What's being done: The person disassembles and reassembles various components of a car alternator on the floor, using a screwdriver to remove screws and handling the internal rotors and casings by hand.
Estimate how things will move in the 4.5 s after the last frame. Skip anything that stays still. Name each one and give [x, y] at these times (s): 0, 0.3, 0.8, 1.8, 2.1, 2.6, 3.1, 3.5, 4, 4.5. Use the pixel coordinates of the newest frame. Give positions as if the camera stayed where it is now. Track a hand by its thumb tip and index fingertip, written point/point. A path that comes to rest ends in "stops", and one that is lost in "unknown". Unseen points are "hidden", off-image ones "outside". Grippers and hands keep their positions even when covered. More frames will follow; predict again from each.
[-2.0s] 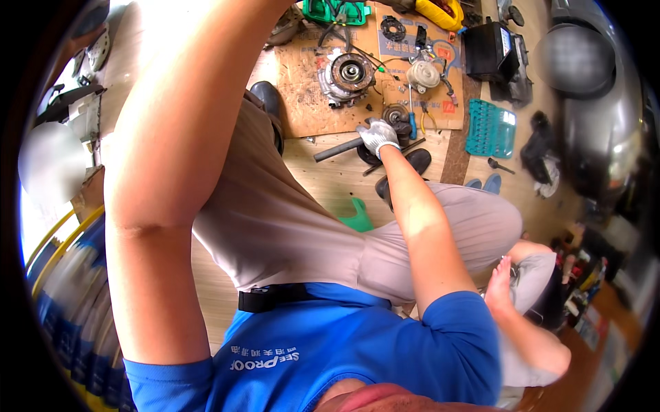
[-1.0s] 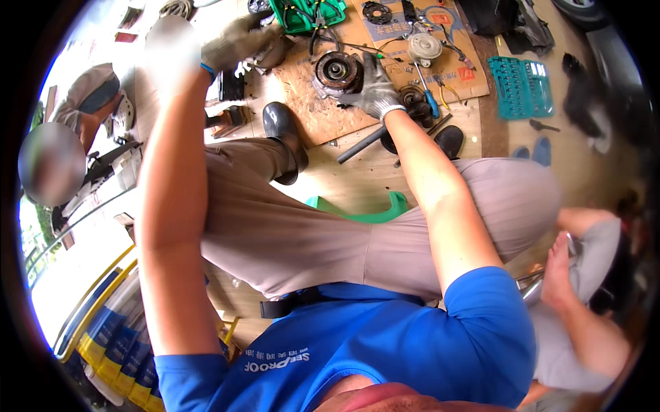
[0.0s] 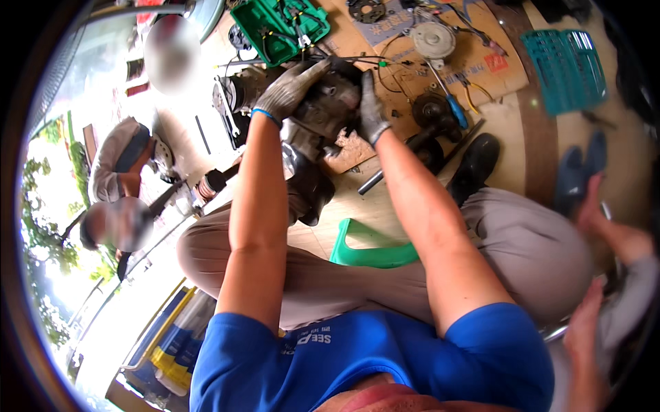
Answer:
metal alternator body with round pulley face: [324, 108] [298, 120] [314, 148] [327, 107] stops
left hand: [319, 69]/[321, 61] [301, 72]/[298, 76] [298, 115]/[295, 114] [297, 91]/[317, 82] [286, 105]/[268, 77] [163, 168]/[155, 116] [165, 129]/[174, 84] [164, 159]/[155, 119] [174, 203]/[168, 164] [171, 185]/[161, 139]
right hand: [367, 70]/[341, 79] [355, 93]/[304, 84] [333, 102]/[327, 120] [324, 135]/[341, 76] [338, 117]/[371, 64] [388, 105]/[396, 108] [420, 153]/[432, 132] [389, 172]/[392, 134] [435, 175]/[439, 135] [415, 198]/[404, 167]

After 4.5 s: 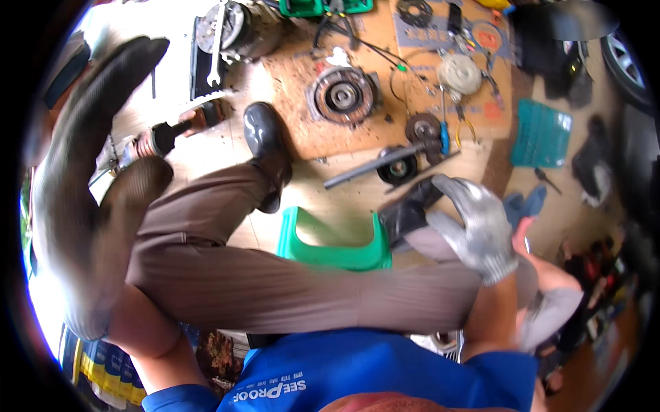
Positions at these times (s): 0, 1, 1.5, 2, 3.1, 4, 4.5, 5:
blue-handled screwdriver: [444, 128] [444, 128] [444, 121] [428, 115] [424, 82] [375, 110] [366, 126] [365, 126]
left hand: [144, 161]/[144, 50] [457, 119]/outside [389, 62]/[317, 4] [399, 108]/[346, 42] [344, 38]/[281, 15] [351, 45]/outside [333, 55]/[294, 27] [330, 51]/[299, 39]
right hand: [436, 227]/[437, 198] [452, 134]/[456, 137] [446, 126]/[450, 126] [468, 131]/[475, 121] [425, 86]/[430, 77] [389, 128]/[393, 99] [393, 140]/[374, 119] [390, 140]/[374, 117]

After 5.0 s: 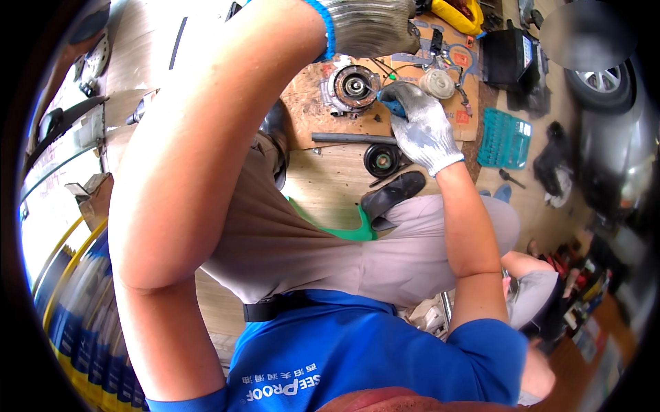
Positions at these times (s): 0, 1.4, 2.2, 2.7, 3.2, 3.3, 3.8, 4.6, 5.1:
blue-handled screwdriver: [384, 98] [387, 82] [403, 60] [377, 84] [365, 96] [363, 93] [387, 77] [370, 98] [365, 93]
left hand: [398, 33]/[374, 24] [400, 32]/[369, 18] [385, 39]/[371, 11] [417, 43]/[386, 11] [410, 43]/[380, 11] [410, 46]/[379, 14] [425, 54]/[392, 13] [421, 55]/[387, 22] [410, 45]/[372, 17]
right hand: [397, 114]/[388, 95] [396, 95]/[403, 78] [431, 66]/[427, 51] [380, 96]/[384, 74] [368, 106]/[364, 83] [369, 105]/[364, 83] [394, 88]/[399, 62] [372, 112]/[370, 84] [373, 105]/[370, 84]

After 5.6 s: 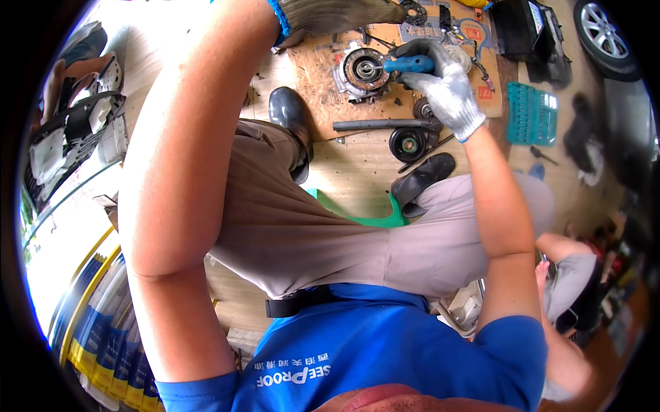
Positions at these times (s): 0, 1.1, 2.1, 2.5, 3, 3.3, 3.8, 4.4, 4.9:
blue-handled screwdriver: [393, 65] [384, 65] [391, 82] [386, 88] [381, 66] [375, 66] [374, 62] [461, 36] hidden
left hand: [396, 9]/outside [401, 15]/outside [412, 14]/outside [402, 11]/outside [395, 10]/outside [396, 10]/outside [386, 6]/outside [388, 4]/outside [342, 74]/[336, 57]
right hand: [404, 74]/[403, 52] [390, 73]/[388, 52] [388, 93]/[383, 79] [382, 97]/[377, 80] [380, 78]/[383, 56] [373, 76]/[379, 54] [371, 68]/[381, 53] [468, 38]/[479, 18] [609, 141]/[628, 136]

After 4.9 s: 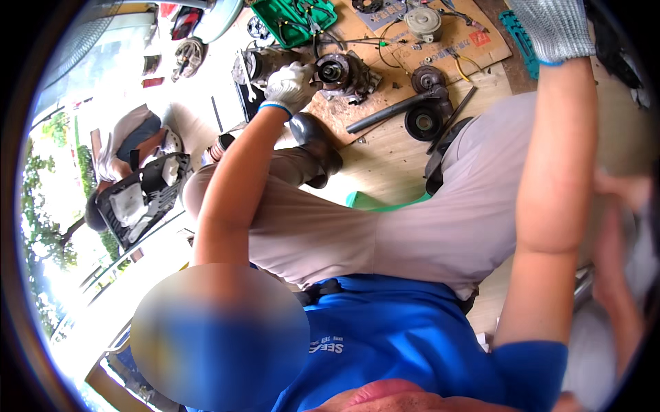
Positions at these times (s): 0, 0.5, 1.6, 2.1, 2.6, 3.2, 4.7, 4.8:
left hand: [320, 86]/[311, 74] [319, 76]/[309, 73] [318, 72]/[309, 70] [319, 73]/[308, 73] [316, 63]/[309, 70] [315, 74]/[307, 68] stops

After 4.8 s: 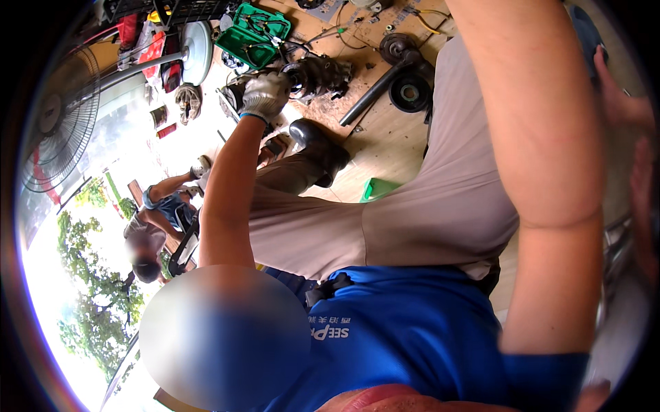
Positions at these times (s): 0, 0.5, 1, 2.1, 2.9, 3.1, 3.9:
left hand: [287, 85]/[280, 84] [289, 77]/[284, 85] [290, 77]/[283, 84] [288, 75]/[284, 86] [289, 81]/[283, 84] [290, 78]/[285, 82] [131, 141]/[120, 119]
right hand: outside outside outside outside outside outside [402, 52]/[394, 52]

